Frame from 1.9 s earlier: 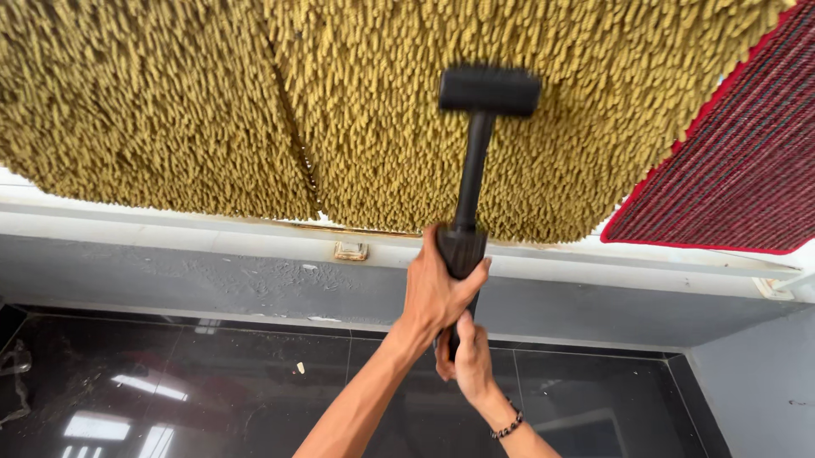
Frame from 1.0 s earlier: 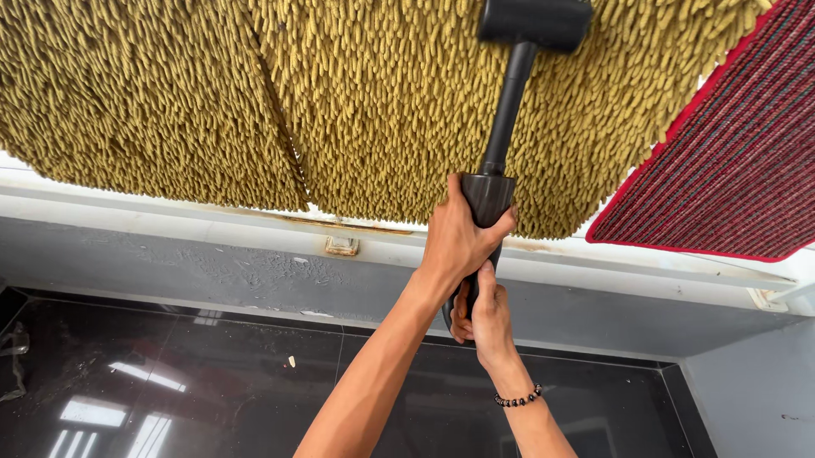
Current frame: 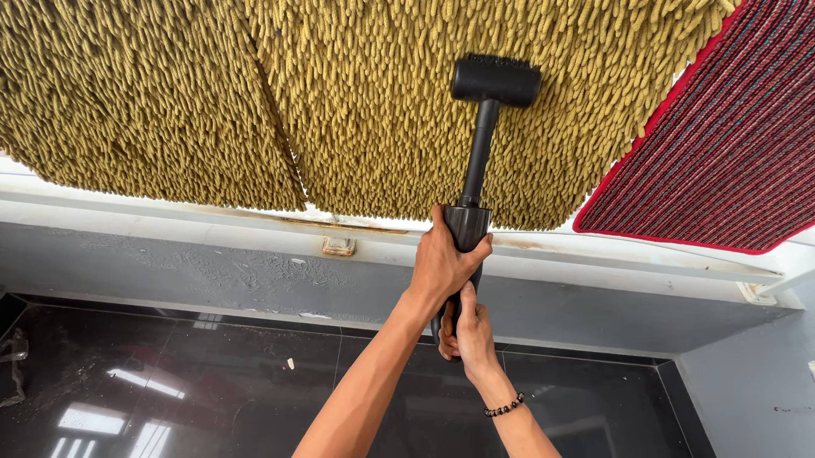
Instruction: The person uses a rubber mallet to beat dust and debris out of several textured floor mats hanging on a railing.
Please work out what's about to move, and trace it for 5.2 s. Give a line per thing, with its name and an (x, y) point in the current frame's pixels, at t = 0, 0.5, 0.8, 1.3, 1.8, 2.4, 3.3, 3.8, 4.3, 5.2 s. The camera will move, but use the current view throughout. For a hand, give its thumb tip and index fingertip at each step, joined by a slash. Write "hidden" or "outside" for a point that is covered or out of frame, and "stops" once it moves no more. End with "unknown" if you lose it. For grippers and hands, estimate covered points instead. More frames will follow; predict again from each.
black handheld vacuum with brush head: (469, 216) (463, 231) (462, 239) (459, 248) (457, 257) (453, 263) (446, 292) (488, 237) (531, 167) (504, 208)
left hand: (491, 239)/(451, 216) (486, 252)/(449, 232) (484, 258)/(447, 238) (481, 268)/(445, 249) (479, 277)/(445, 259) (476, 282)/(441, 269) (466, 312)/(430, 284) (512, 262)/(465, 219) (557, 197)/(499, 162) (527, 231)/(482, 206)
right hand: (469, 281)/(459, 332) (466, 295)/(455, 342) (463, 299)/(455, 347) (461, 306)/(451, 352) (459, 314)/(448, 358) (456, 318)/(447, 363) (449, 350)/(434, 392) (484, 307)/(463, 354) (532, 248)/(509, 305) (505, 275)/(489, 326)

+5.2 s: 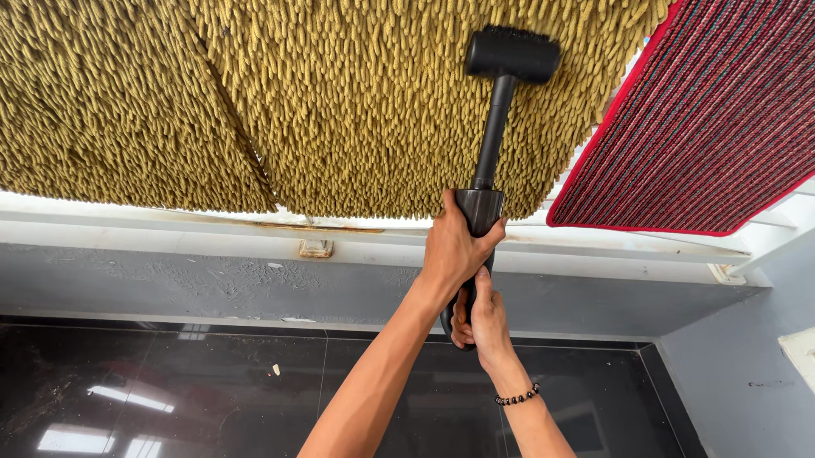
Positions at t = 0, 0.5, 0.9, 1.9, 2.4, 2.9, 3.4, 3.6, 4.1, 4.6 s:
black handheld vacuum with brush head: (480, 200) (476, 211) (476, 223) (470, 240) (468, 245) (465, 255) (460, 267) (458, 270) (459, 276) (522, 172)
left hand: (504, 222)/(459, 199) (500, 233)/(458, 213) (499, 244)/(455, 221) (491, 261)/(450, 237) (490, 266)/(451, 248) (486, 275)/(450, 262) (480, 286)/(446, 271) (480, 289)/(444, 275) (481, 295)/(439, 260) (551, 203)/(484, 149)
right hand: (485, 267)/(471, 319) (479, 276)/(468, 326) (478, 285)/(468, 334) (474, 299)/(462, 346) (471, 303)/(462, 351) (469, 311)/(460, 358) (464, 321)/(455, 366) (463, 323)/(452, 367) (465, 334)/(451, 377) (528, 260)/(500, 310)

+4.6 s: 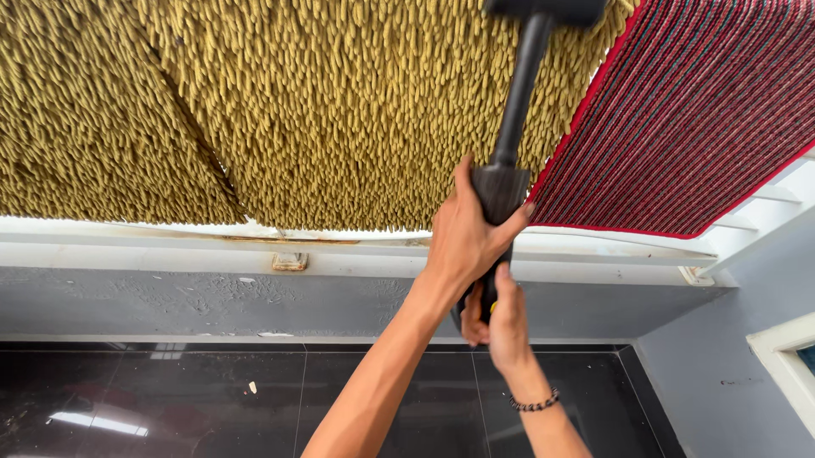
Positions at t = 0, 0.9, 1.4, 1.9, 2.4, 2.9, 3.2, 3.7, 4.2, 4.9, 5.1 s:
black handheld vacuum with brush head: (500, 179) (489, 197) (482, 211) (478, 222) (474, 237) (469, 250) (466, 258) (464, 269) (463, 274) (461, 281) (460, 285)
left hand: (530, 210)/(462, 156) (516, 221)/(466, 194) (506, 234)/(454, 205) (502, 244)/(457, 217) (498, 257)/(457, 232) (491, 271)/(451, 245) (489, 276)/(453, 257) (484, 289)/(451, 271) (482, 294)/(449, 275) (482, 301)/(447, 281) (480, 306)/(445, 285)
right hand: (510, 268)/(483, 320) (495, 269)/(484, 320) (488, 278)/(479, 325) (485, 287)/(478, 336) (480, 298)/(472, 348) (473, 309)/(466, 358) (471, 315)/(465, 364) (469, 324)/(462, 372) (468, 329)/(461, 376) (467, 335)/(460, 382) (466, 340)/(460, 385)

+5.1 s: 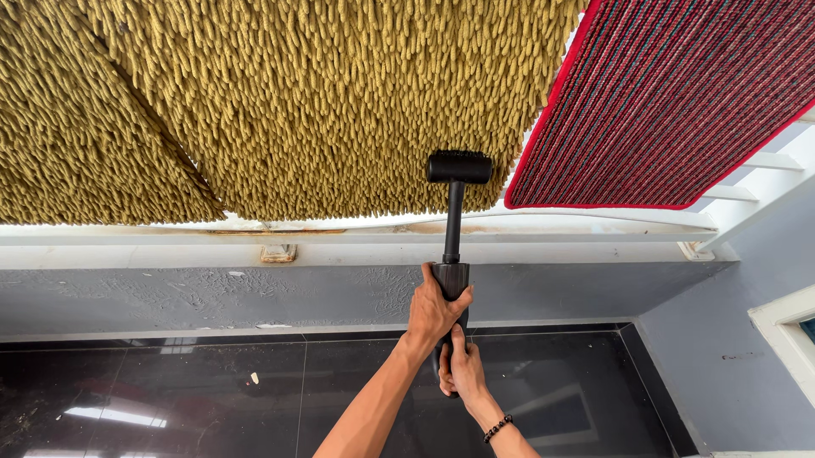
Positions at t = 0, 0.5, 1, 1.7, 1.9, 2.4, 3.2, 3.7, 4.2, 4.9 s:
black handheld vacuum with brush head: (451, 270) (460, 285) (526, 163) (510, 168) (503, 181) (495, 198) (492, 221) (489, 230) (482, 242) (477, 255)
left hand: (472, 289)/(437, 270) (483, 305)/(442, 274) (550, 195)/(491, 147) (536, 194)/(481, 167) (528, 206)/(477, 178) (519, 221)/(472, 198) (515, 243)/(470, 223) (512, 253)/(471, 234) (506, 263)/(460, 242) (499, 274)/(460, 260)
right hand: (458, 324)/(454, 369) (463, 348)/(450, 383) (532, 254)/(500, 299) (520, 245)/(502, 295) (515, 253)/(498, 302) (508, 265)/(495, 312) (504, 284)/(492, 331) (500, 291)/(491, 339) (494, 300)/(483, 346) (488, 309)/(480, 358)

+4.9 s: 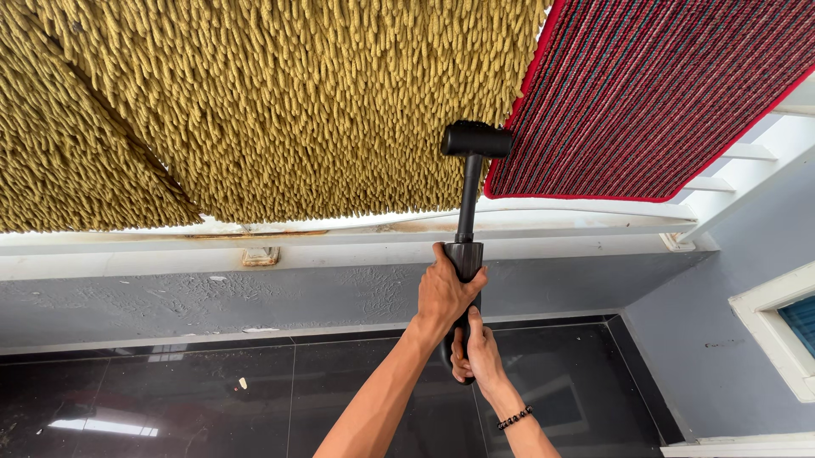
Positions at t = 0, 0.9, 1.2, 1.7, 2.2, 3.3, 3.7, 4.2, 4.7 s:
black handheld vacuum with brush head: (463, 251) (462, 256) (462, 263) (491, 264) (535, 162) (537, 175) (531, 193) (523, 209) (517, 222)
left hand: (486, 270)/(447, 256) (485, 276)/(446, 263) (484, 284)/(446, 268) (513, 288)/(464, 254) (568, 190)/(501, 158) (566, 202)/(508, 185) (557, 219)/(501, 199) (549, 233)/(502, 215) (541, 245)/(497, 231)
right hand: (475, 305)/(468, 354) (473, 311)/(468, 359) (474, 318)/(465, 366) (498, 328)/(473, 367) (548, 247)/(518, 292) (552, 249)/(535, 299) (547, 260)/(536, 311) (537, 274)/(528, 323) (530, 283)/(522, 331)

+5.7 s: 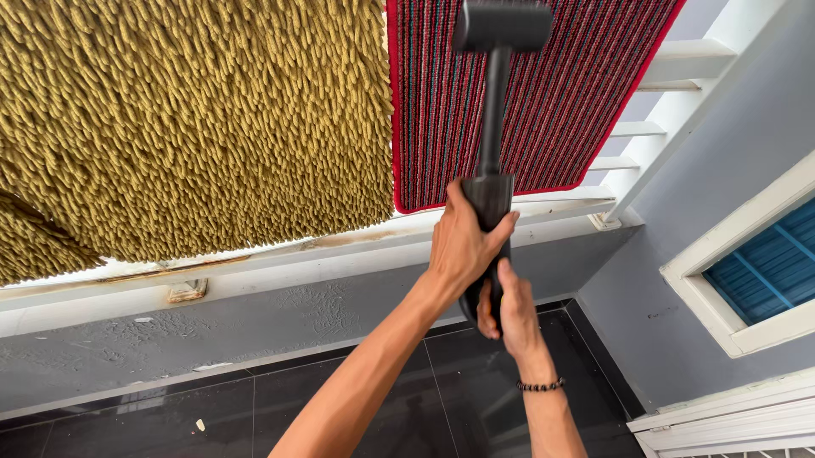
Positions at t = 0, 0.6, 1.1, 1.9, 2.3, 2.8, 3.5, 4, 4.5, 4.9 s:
black handheld vacuum with brush head: (488, 186) (481, 173) (474, 200) (465, 234) (463, 247) (503, 212) (524, 157) (512, 188) (512, 212) (506, 226)
left hand: (516, 215)/(462, 183) (511, 201)/(458, 180) (502, 227)/(449, 202) (491, 258)/(442, 237) (488, 271)/(441, 250) (530, 242)/(474, 207) (556, 185)/(497, 162) (540, 216)/(484, 190) (538, 238)/(485, 213) (531, 252)/(478, 225)
right hand: (508, 261)/(491, 310) (503, 241)/(496, 292) (495, 262)/(492, 311) (483, 289)/(484, 333) (484, 303)/(482, 346) (520, 281)/(506, 323) (541, 229)/(535, 278) (528, 252)/(525, 299) (526, 270)/(527, 317) (518, 281)/(520, 325)

